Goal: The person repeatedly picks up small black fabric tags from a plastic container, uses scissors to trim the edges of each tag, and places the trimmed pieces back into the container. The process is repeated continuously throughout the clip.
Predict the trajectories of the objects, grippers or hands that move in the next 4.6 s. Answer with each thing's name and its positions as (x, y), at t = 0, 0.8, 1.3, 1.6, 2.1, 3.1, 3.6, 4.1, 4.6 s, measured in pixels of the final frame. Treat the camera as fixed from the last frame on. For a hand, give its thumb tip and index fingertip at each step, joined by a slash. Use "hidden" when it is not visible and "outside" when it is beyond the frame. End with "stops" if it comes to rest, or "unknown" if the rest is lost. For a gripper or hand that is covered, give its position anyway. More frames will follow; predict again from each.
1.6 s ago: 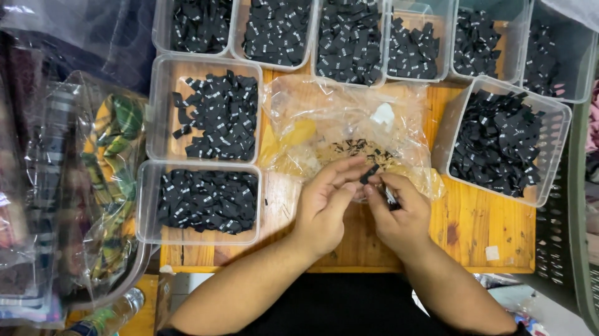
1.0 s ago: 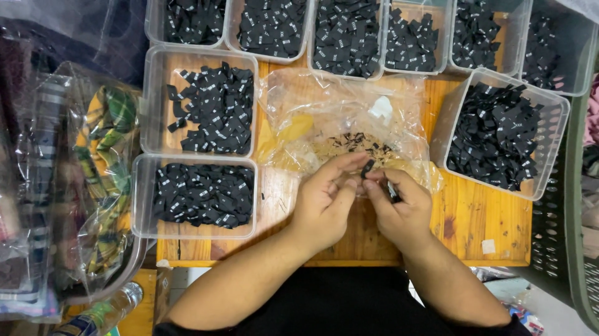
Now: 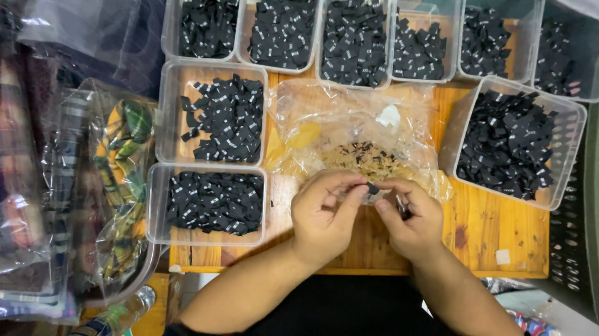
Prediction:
black thread snips: (402, 207) (409, 203) (394, 195) (383, 197) stops
left hand: (366, 186)/(362, 178) (381, 197)/(381, 179) (360, 185)/(359, 168) (361, 186)/(359, 168) (361, 189)/(357, 166) (361, 190)/(357, 168) (361, 186)/(356, 166) (362, 190)/(358, 170) (357, 190)/(356, 164)
right hand: (379, 195)/(379, 181) (382, 194)/(385, 195) (396, 195)/(376, 191) (386, 201)/(371, 199) (380, 200)/(372, 199) (376, 199)/(371, 199) stops

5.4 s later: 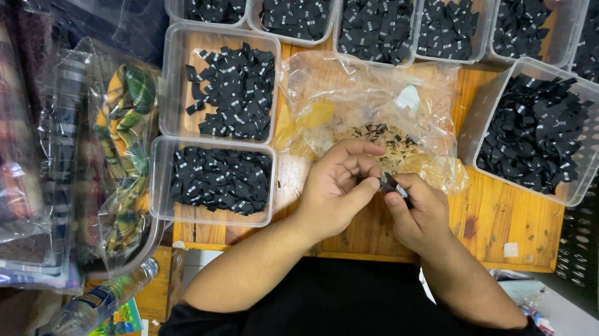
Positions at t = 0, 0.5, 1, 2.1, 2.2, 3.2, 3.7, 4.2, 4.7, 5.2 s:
black thread snips: (398, 189) (397, 190) (397, 191) (388, 175) stops
small black fabric tag: (382, 181) (383, 185) (383, 185) (379, 165) (378, 165) (378, 168) (376, 167) (378, 165) (380, 168) (382, 170)
left hand: (377, 180)/(382, 148) (382, 184)/(388, 146) (382, 186)/(387, 143) (374, 164)/(376, 152) (373, 164)/(376, 152) (373, 166)/(375, 153) (375, 168)/(373, 150) (375, 165)/(371, 147) (377, 169)/(375, 151) (380, 172)/(377, 154)
right hand: (389, 187)/(384, 187) (386, 188)/(381, 189) (387, 189)/(381, 191) (395, 181)/(384, 190) (393, 180)/(383, 190) (393, 181)/(381, 190) (391, 180)/(379, 191) (399, 178)/(382, 191) (393, 180)/(381, 191) (393, 179)/(382, 190)

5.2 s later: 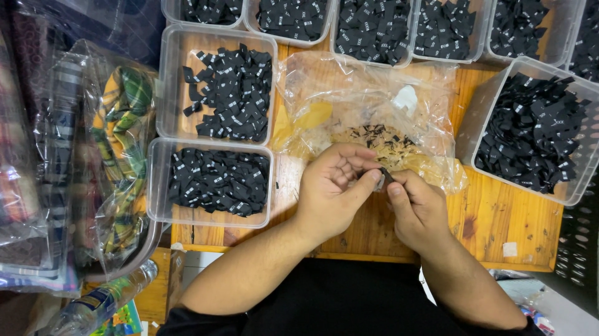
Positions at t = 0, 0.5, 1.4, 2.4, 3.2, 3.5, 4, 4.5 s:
black thread snips: (387, 177) (398, 174) (416, 190) outside outside (577, 122) (533, 120) (577, 132)
small black fabric tag: (380, 171) (375, 163) (386, 161) outside hidden hidden hidden hidden
left hand: (378, 173)/(375, 155) (366, 166)/(370, 151) (364, 169)/(378, 143) (368, 182)/(385, 171) (386, 186)/(395, 176) (394, 186)/(402, 176) (398, 182)/(406, 176) (394, 191)/(402, 184)
right hand: (392, 180)/(380, 191) (404, 181)/(384, 187) (395, 181)/(405, 163) outside outside (561, 116)/(561, 109) (533, 125)/(530, 113) (542, 126)/(545, 129)

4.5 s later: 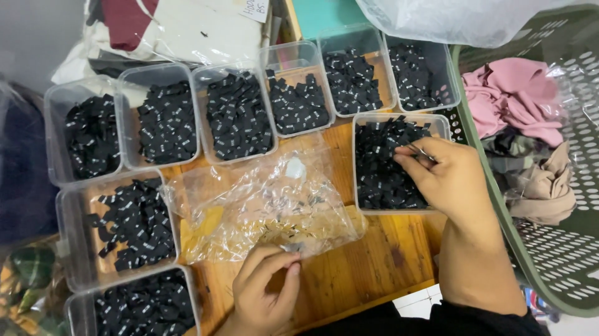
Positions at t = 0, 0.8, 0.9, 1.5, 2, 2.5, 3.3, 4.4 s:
black thread snips: (423, 154) (308, 270) (310, 265) (318, 232) (323, 237) (319, 237) (322, 232) (367, 204)
small black fabric tag: (393, 152) (283, 235) (280, 239) (272, 237) (284, 247) (284, 240) (288, 242) (322, 207)
left hand: (294, 262)/(298, 254) (284, 245)/(282, 230) (280, 245)/(277, 229) (269, 242)/(266, 234) (285, 249)/(276, 228) (280, 247)/(272, 230) (280, 245)/(274, 231) (266, 248)/(270, 230)
right hand: (399, 156)/(402, 158) (291, 280)/(286, 245) (297, 286)/(284, 237) (306, 243)/(299, 227) (298, 239)/(296, 230) (298, 245)/(295, 241) (298, 238)/(298, 233) (337, 204)/(342, 205)

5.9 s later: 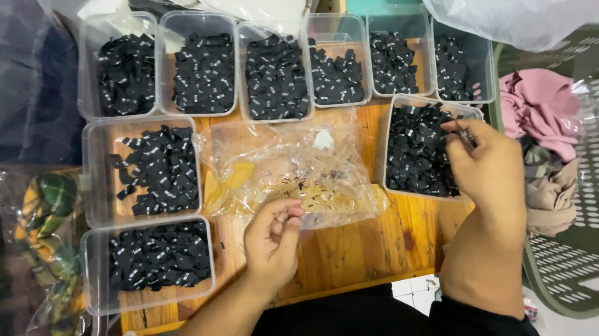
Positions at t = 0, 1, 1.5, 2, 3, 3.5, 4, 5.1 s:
black thread snips: (467, 139) (433, 163) (353, 189) (352, 197) (353, 200) (354, 200) (328, 192) (319, 203)
small black fabric tag: hidden (393, 175) (316, 199) (307, 197) (311, 206) (310, 205) (297, 198) (308, 199)
left hand: (295, 218)/(301, 203) (307, 216)/(312, 203) (315, 206)/(310, 194) (300, 199)/(299, 192) (311, 206)/(310, 195) (310, 204)/(309, 195) (302, 198)/(305, 188) (306, 200)/(310, 196)
right hand: (456, 141)/(444, 131) (399, 169)/(405, 170) (323, 203)/(322, 197) (325, 201)/(323, 192) (328, 204)/(327, 199) (327, 202)/(326, 198) (333, 200)/(315, 195) (323, 211)/(315, 215)

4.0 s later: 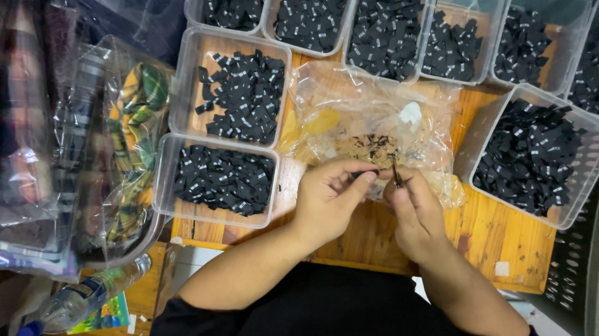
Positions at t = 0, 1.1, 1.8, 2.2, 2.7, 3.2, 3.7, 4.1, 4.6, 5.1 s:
black thread snips: (397, 176) (381, 185) stops
left hand: (372, 174)/(377, 165) (372, 178)/(376, 175) stops
right hand: (402, 186)/(380, 176) (384, 194)/(371, 196) (383, 194)/(371, 198) (380, 190)/(368, 198) (382, 190)/(372, 200) (386, 190)/(372, 205) (381, 190)/(371, 203) (381, 191)/(371, 204) (385, 191)/(375, 204) (384, 191)/(372, 200)

